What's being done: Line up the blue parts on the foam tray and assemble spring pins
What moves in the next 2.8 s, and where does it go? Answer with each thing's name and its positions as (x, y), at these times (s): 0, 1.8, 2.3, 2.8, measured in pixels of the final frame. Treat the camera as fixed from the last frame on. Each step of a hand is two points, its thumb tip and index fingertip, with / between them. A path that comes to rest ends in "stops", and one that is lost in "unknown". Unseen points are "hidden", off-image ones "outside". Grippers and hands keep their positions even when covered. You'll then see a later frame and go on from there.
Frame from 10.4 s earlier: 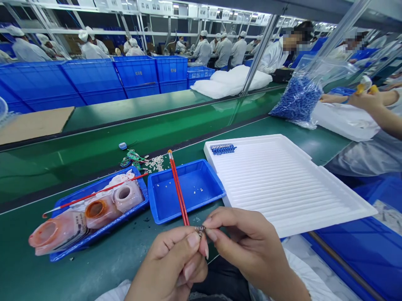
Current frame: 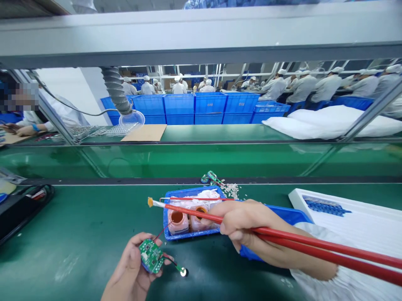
pair of red paintbrushes: (276, 235) hidden hidden outside
round green circuit board with wires: (151, 256) (174, 236) (189, 156) (214, 165)
left hand: (143, 244)/(148, 238) (165, 223)/(171, 219) (199, 145)/(197, 144) (220, 167)/(219, 167)

